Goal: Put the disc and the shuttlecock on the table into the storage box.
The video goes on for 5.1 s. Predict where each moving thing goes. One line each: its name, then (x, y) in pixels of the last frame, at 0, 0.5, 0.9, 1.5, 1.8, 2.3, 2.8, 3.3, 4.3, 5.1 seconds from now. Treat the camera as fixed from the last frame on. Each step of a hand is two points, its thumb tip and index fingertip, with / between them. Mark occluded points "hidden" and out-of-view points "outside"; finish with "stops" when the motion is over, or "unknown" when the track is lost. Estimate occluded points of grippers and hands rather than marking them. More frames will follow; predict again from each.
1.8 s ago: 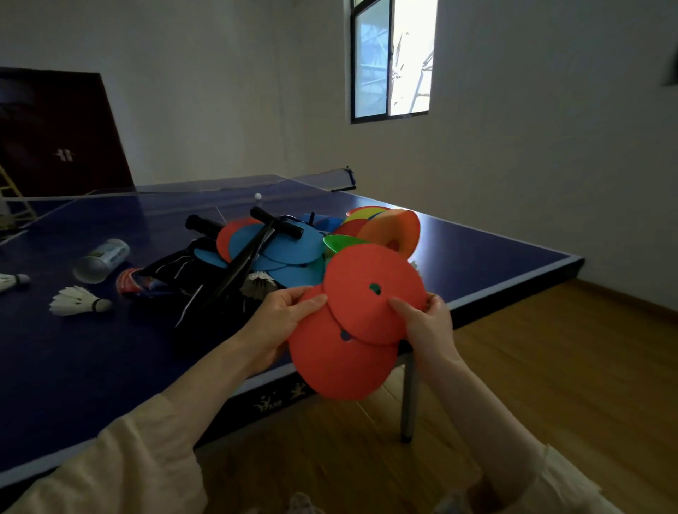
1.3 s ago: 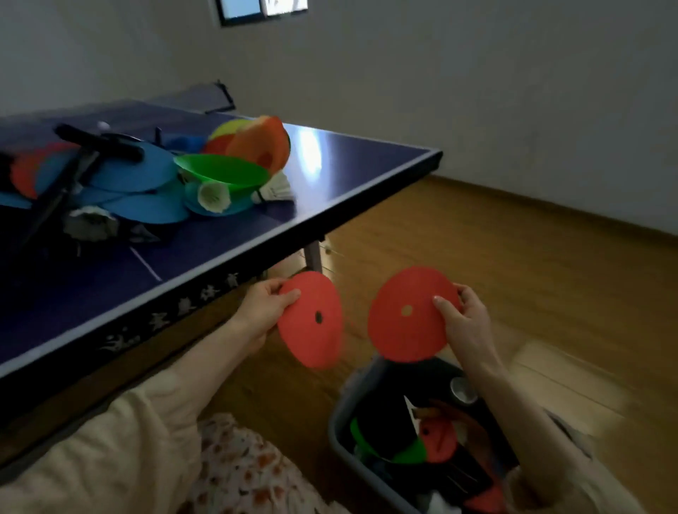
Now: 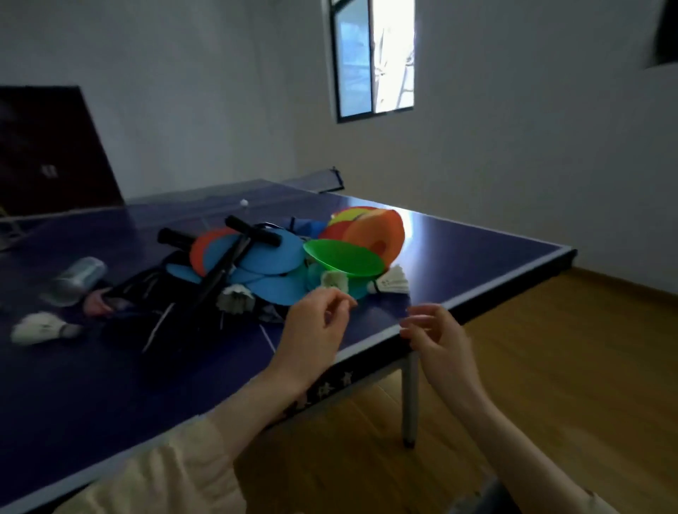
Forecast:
black hand pump: (220, 270) (220, 270) (211, 273) (195, 206) (243, 196) (466, 374) outside outside stops
white shuttlecock: (334, 282) (334, 282) (333, 280) (346, 279) (382, 288) (621, 499) outside stops
white shuttlecock: (235, 300) (235, 300) (235, 300) (235, 300) (235, 300) (235, 300) hidden hidden (237, 295) (213, 294)
white shuttlecock: (390, 282) (390, 282) (390, 282) (390, 282) (390, 282) (390, 282) (390, 282) (390, 282) (388, 279) (403, 315)
left hand: (347, 301)/(356, 307) (201, 332)/(162, 295) (187, 326)/(163, 296) (179, 284)/(147, 257) (231, 278)/(202, 248) (416, 437)/(402, 386) outside outside/(504, 507) (241, 312)/(233, 283) (196, 302)/(203, 305)
right hand: (408, 326)/(405, 315) (315, 306)/(315, 282) (325, 303)/(326, 269) (344, 304)/(353, 268) (387, 314)/(396, 279) (648, 501)/(658, 490) outside outside (382, 288)/(403, 267) (408, 323)/(412, 310)

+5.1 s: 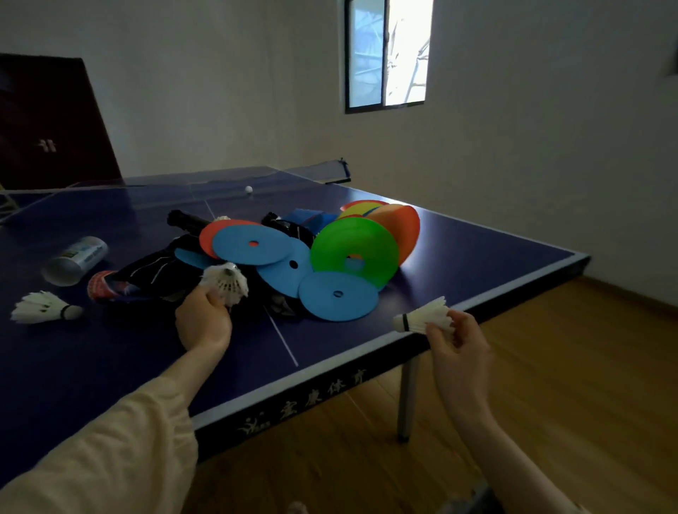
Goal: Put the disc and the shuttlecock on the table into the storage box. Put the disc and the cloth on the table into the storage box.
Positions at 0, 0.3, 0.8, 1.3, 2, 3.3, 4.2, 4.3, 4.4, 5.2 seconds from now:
white shuttlecock: (225, 284) (267, 292) outside outside stops
white shuttlecock: (426, 318) (497, 374) outside outside hidden hidden hidden hidden hidden hidden
blue flat disc: (338, 295) (338, 295) (338, 295) (338, 295) (338, 295) (326, 308) (395, 309) (443, 333) (502, 377) outside
blue flat disc: (289, 266) (289, 266) (289, 266) (289, 266) (289, 266) (289, 266) (317, 346) (351, 360) (397, 390) outside
left hand: (208, 292)/(214, 294) (258, 307)/(268, 326) outside outside (372, 327)/(372, 306) (250, 292)/(223, 284) (282, 335)/(282, 312) (320, 340)/(325, 321) (367, 362)/(375, 351) outside
right hand: (431, 326)/(436, 314) (502, 385)/(506, 373) outside outside (426, 322)/(423, 312) (359, 291)/(362, 285) (441, 301)/(442, 293) (493, 331)/(494, 322) (564, 380)/(566, 371) outside

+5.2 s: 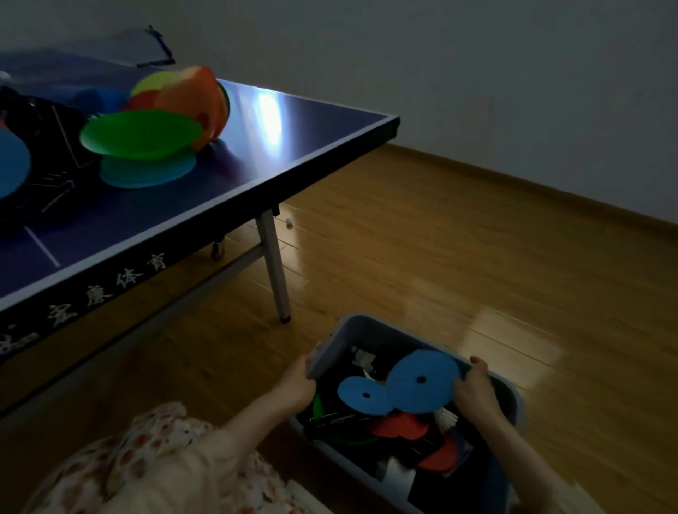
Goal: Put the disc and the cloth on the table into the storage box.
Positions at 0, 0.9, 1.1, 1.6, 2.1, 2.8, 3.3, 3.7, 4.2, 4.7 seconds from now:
blue flat disc: (422, 380) hidden hidden hidden hidden (398, 413) stops
blue flat disc: (11, 162) (11, 162) (11, 162) outside outside (224, 217) (366, 391) stops
black cloth with white stripes: (53, 175) (53, 175) (53, 175) (53, 175) outside (279, 252) (426, 353) (433, 428) stops
left hand: (314, 379)/(313, 355) (84, 185)/(92, 156) outside outside outside (194, 229)/(179, 198) (337, 349)/(316, 320) (324, 349)/(314, 324) (231, 210)/(237, 190) outside
right hand: (457, 378)/(473, 358) (174, 189)/(174, 175) (128, 182)/(129, 164) (37, 183)/(56, 189) (33, 189)/(55, 182) (351, 218)/(326, 220) (447, 340)/(438, 339) (421, 333)/(418, 311) (270, 192)/(263, 196) (123, 169)/(136, 141)

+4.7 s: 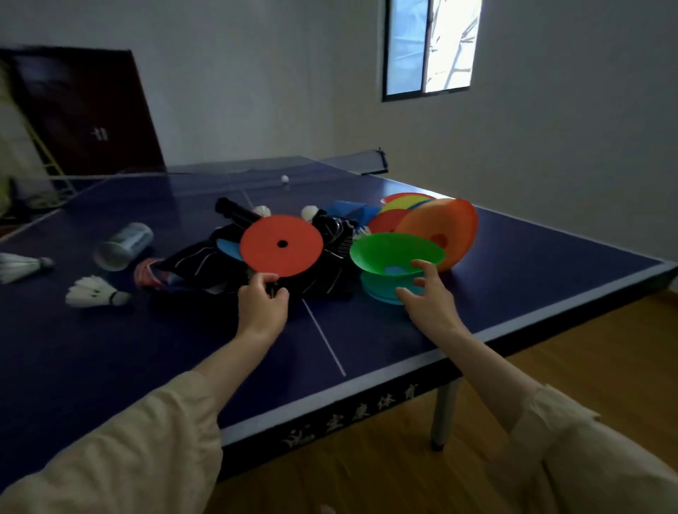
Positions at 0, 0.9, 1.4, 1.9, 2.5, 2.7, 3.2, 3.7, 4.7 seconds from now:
red flat disc: (282, 245) (288, 270) (447, 313) outside outside stops
green saucer cone: (396, 256) (399, 244) (664, 427) outside hidden hidden hidden hidden hidden
blue flat disc: (390, 287) (390, 287) (390, 287) (390, 287) (390, 287) (390, 287) (390, 287) (390, 287) (387, 263)
left hand: (282, 288)/(279, 275) (258, 278)/(259, 273) (423, 334)/(428, 319) outside/(573, 507) outside/(552, 509) (521, 455)/(519, 398) (284, 304)/(271, 280) (274, 275)/(260, 253) (254, 277)/(243, 274)
right hand: (396, 290)/(408, 265) (436, 273)/(422, 265) outside outside outside (591, 432)/(599, 397) (413, 311)/(425, 293) (397, 285)/(405, 281) (395, 285)/(411, 262)

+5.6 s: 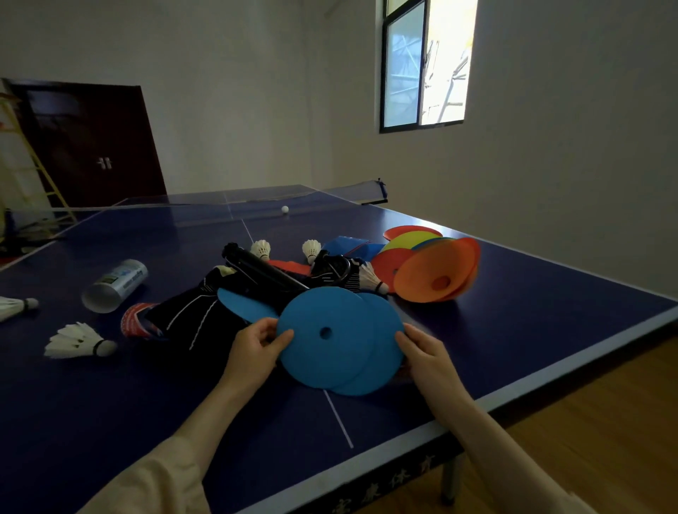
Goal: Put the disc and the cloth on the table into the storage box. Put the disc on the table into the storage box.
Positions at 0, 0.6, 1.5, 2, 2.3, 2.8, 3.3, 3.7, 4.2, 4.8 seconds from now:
blue flat disc: (326, 336) (358, 368) outside outside stops
blue flat disc: (371, 350) (490, 368) outside outside stops
dark orange saucer cone: (436, 271) (436, 271) (436, 271) (436, 271) (436, 271) (436, 271) (436, 271) (431, 285) (429, 287) (548, 360)
light orange saucer cone: hidden hidden hidden hidden hidden hidden (469, 276) (454, 258) (469, 277) (651, 405)
left hand: (292, 329)/(294, 327) (309, 360)/(308, 351) outside outside (571, 512)/(577, 497) (389, 338)/(393, 330) (444, 323)/(447, 309) (419, 315)/(424, 302) (409, 306)/(421, 308) (515, 407)/(531, 419)
right hand: (397, 331)/(381, 328) (542, 381)/(523, 357) outside outside (612, 503)/(605, 487) (466, 321)/(468, 307) (479, 296)/(493, 288) (468, 296)/(467, 305) (488, 291)/(489, 310) outside

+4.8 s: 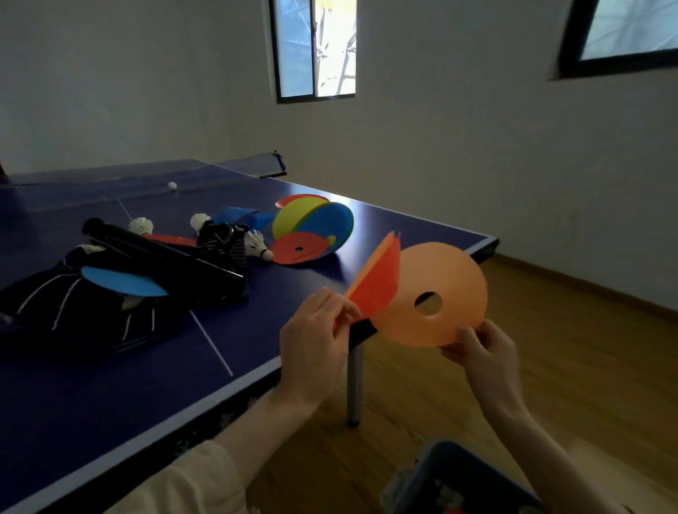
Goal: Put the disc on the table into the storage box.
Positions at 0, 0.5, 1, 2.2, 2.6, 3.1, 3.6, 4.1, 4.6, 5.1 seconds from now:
dark orange saucer cone: (375, 279) (460, 384) (499, 484) hidden hidden hidden hidden hidden hidden outside
light orange saucer cone: (432, 296) (540, 416) outside hidden hidden hidden hidden hidden hidden outside
red flat disc: (299, 248) (299, 248) (299, 248) (299, 248) (299, 248) (299, 248) (301, 243) (299, 234) (298, 221) (469, 405)
blue saucer cone: (327, 227) (327, 227) (327, 227) (327, 227) (327, 227) (330, 233) (322, 234) (324, 234) (354, 242) (524, 417)
left hand: (348, 313)/(354, 317) (436, 410)/(445, 411) outside/(512, 485) (321, 294)/(330, 283) (310, 280)/(303, 273) (307, 267)/(297, 257) (290, 261)/(291, 253) (287, 247)/(285, 252) (290, 229)/(290, 235) (442, 367)/(442, 368)
right hand: (459, 326)/(452, 325) (581, 456)/(567, 460) outside (372, 274)/(367, 273) (345, 259)/(345, 259) (341, 247)/(337, 261) (336, 244)/(339, 259) (345, 248)/(343, 247) (384, 253)/(380, 248) (576, 457)/(563, 443)

